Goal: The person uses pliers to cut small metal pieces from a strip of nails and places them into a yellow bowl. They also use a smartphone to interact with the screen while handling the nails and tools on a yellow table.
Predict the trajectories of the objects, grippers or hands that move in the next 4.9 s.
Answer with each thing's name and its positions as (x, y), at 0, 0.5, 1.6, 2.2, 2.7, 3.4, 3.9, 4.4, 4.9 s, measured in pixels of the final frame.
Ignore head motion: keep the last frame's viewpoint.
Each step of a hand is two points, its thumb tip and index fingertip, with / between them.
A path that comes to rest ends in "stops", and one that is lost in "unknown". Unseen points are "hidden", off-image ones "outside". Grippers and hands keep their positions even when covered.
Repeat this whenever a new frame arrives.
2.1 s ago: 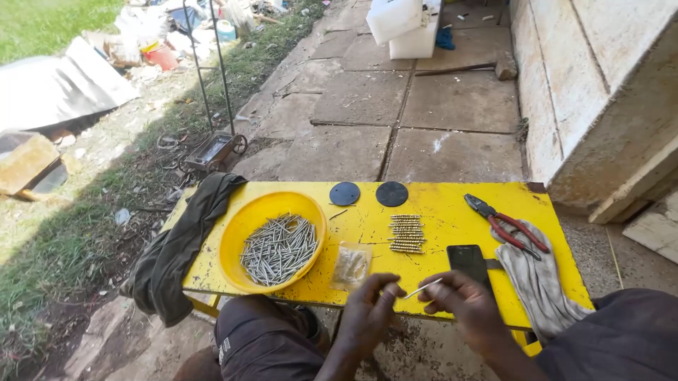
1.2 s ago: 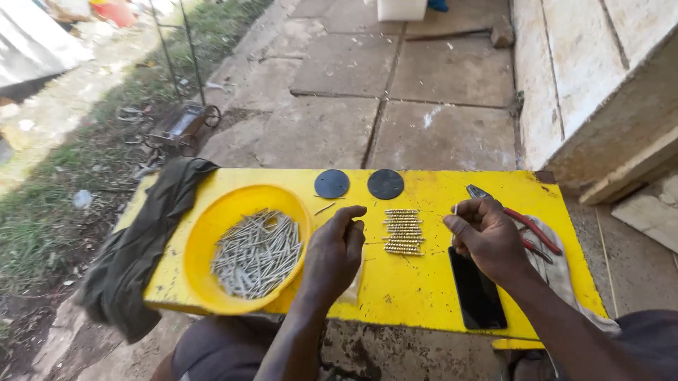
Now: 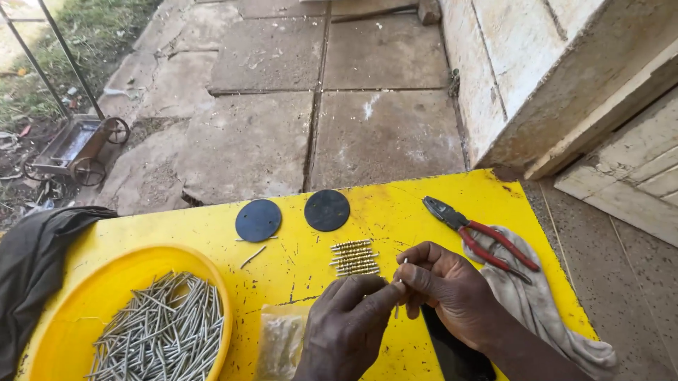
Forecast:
red-handled pliers: (475, 234) (467, 230) (386, 263) (376, 263) (379, 259) (380, 259) (424, 240) (479, 237) (471, 246)
thin metal nail: (400, 286) (361, 280) (334, 247) (332, 254) (340, 247) (338, 250) (374, 239) (441, 231) (436, 237)
left hand: (386, 297)/(402, 286) (359, 275)/(370, 261) (332, 252)/(341, 247) (333, 256)/(339, 251) (336, 257)/(348, 241) (339, 250)/(348, 247) (373, 256)/(371, 225) (385, 264)/(389, 238) (363, 269)/(366, 244)
right hand: (404, 268)/(401, 263) (469, 259)/(485, 226) (401, 284)/(385, 265) (384, 291)/(377, 275) (374, 287)/(377, 278) (385, 287)/(386, 242) (419, 264)/(419, 229) (467, 246)/(490, 252) (498, 294)/(497, 276)

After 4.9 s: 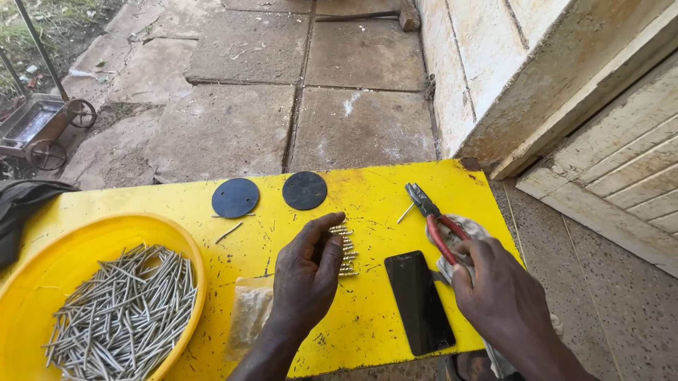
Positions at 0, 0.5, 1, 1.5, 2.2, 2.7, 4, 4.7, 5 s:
red-handled pliers: (436, 221) (439, 224) (439, 224) (439, 224) (439, 224) (439, 224) (433, 215) (435, 215) (444, 203)
thin metal nail: (406, 213) (406, 213) (406, 213) (406, 213) (406, 213) (406, 213) (406, 213) (406, 213) (407, 193)
left hand: (337, 239)/(340, 218) (318, 241)/(325, 220) (321, 242)/(329, 222) (331, 243)/(340, 229) (327, 242)/(338, 229) (327, 241)/(338, 230) (304, 230)/(314, 217) (379, 235)/(381, 216) (376, 202)/(377, 198)
right hand: (459, 267)/(459, 253) (444, 313)/(429, 270) (465, 293)/(445, 263) (387, 314)/(433, 280) (398, 313)/(428, 271) (448, 305)/(420, 290) (427, 242)/(449, 208) (437, 223)/(437, 227) (442, 216)/(442, 215)

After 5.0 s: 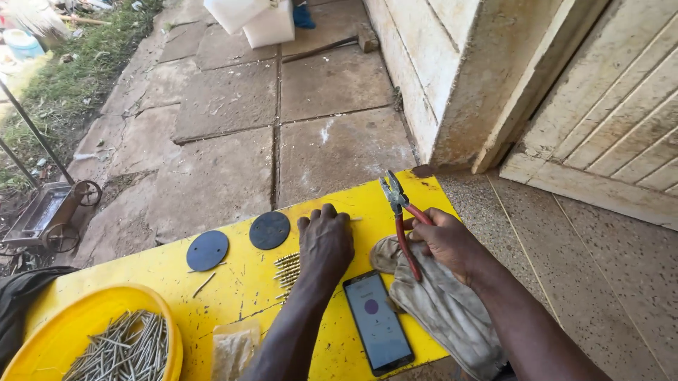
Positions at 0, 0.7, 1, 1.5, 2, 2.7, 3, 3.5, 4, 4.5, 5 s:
red-handled pliers: (405, 216) (349, 248) (340, 254) (334, 252) (339, 252) (350, 249) (348, 245) (346, 244) (397, 237) (397, 233) (376, 245)
thin metal nail: (353, 219) (298, 239) (244, 251) (248, 252) (259, 250) (268, 240) (277, 233) (261, 241) (280, 237) (288, 243) (291, 236)
left hand: (346, 227)/(347, 222) (307, 250)/(317, 237) (294, 239)/(298, 239) (299, 241)/(297, 244) (303, 240)/(301, 244) (316, 235)/(312, 235) (313, 233)/(310, 235) (303, 231)/(305, 232) (297, 241)/(307, 233) (315, 240)/(324, 226) (314, 238)/(317, 234)
right hand: (404, 229)/(407, 227) (365, 292)/(359, 273) (367, 293)/(347, 278) (344, 282)/(332, 251) (347, 276)/(338, 252) (335, 272)/(351, 270) (337, 266)/(354, 259) (336, 262)/(361, 274) (402, 257)/(416, 245) (404, 251)/(406, 229) (379, 265)/(376, 247)

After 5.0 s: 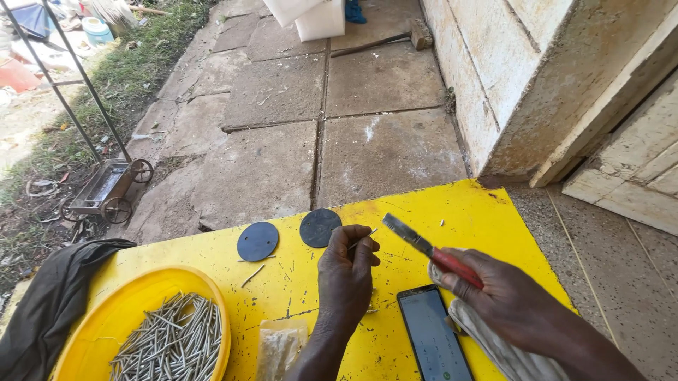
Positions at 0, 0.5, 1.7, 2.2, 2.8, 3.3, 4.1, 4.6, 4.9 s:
red-handled pliers: (434, 255) (409, 258) (437, 229) (473, 230) (402, 255) (397, 257) (406, 265) (410, 261) (446, 248)
thin metal nail: (363, 238) (348, 245) (298, 228) (322, 227) (340, 233) (344, 234) (346, 245) (351, 241) (340, 242)
left hand: (368, 240)/(370, 235) (357, 236)/(359, 231) (303, 238)/(302, 215) (321, 235)/(329, 219) (335, 245)/(346, 227) (340, 238)/(346, 233) (347, 245)/(364, 260) (353, 247)/(367, 249) (338, 249)/(345, 246)
right hand: (438, 277)/(432, 257) (417, 285)/(414, 264) (445, 250)/(446, 225) (479, 252)/(477, 228) (415, 279)/(406, 250) (406, 282)/(404, 246) (412, 287)/(417, 275) (420, 278)/(413, 256) (467, 268)/(449, 246)

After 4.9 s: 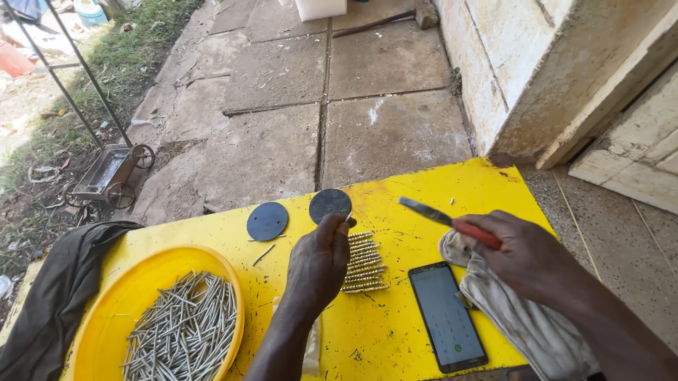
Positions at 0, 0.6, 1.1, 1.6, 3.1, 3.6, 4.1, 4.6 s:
red-handled pliers: (454, 223) (469, 238) stops
thin metal nail: (347, 219) (302, 200) (319, 200) (319, 200) (327, 199) stops
left hand: (346, 225)/(353, 223) (307, 205)/(318, 205) (322, 206)/(334, 204) (322, 206)/(332, 204) (330, 205)/(337, 202) stops
right hand: (474, 244)/(457, 223) (471, 276)/(473, 280) (479, 358)/(503, 342) (477, 348)/(501, 335) (455, 278)/(423, 246) (468, 285)/(435, 271) (463, 267)/(437, 252) (458, 287)/(427, 273)

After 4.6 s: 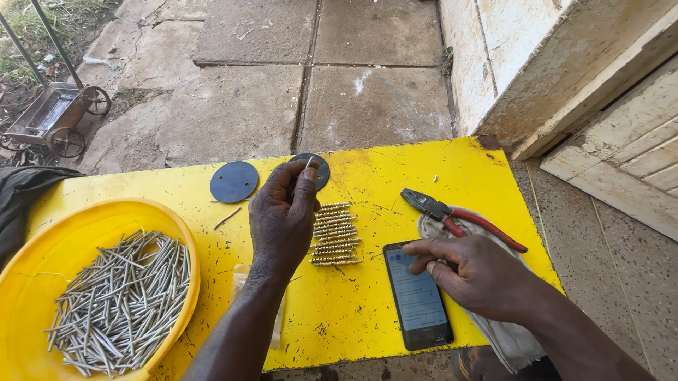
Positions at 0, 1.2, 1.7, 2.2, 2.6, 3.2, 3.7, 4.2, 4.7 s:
right hand: (434, 268)/(403, 252) (451, 249)/(430, 250) (453, 254)/(430, 253) (451, 251)/(429, 254) (442, 261)/(425, 258) (454, 332)/(464, 315) (458, 327)/(463, 315) (455, 333)/(460, 316) (449, 333)/(461, 314)

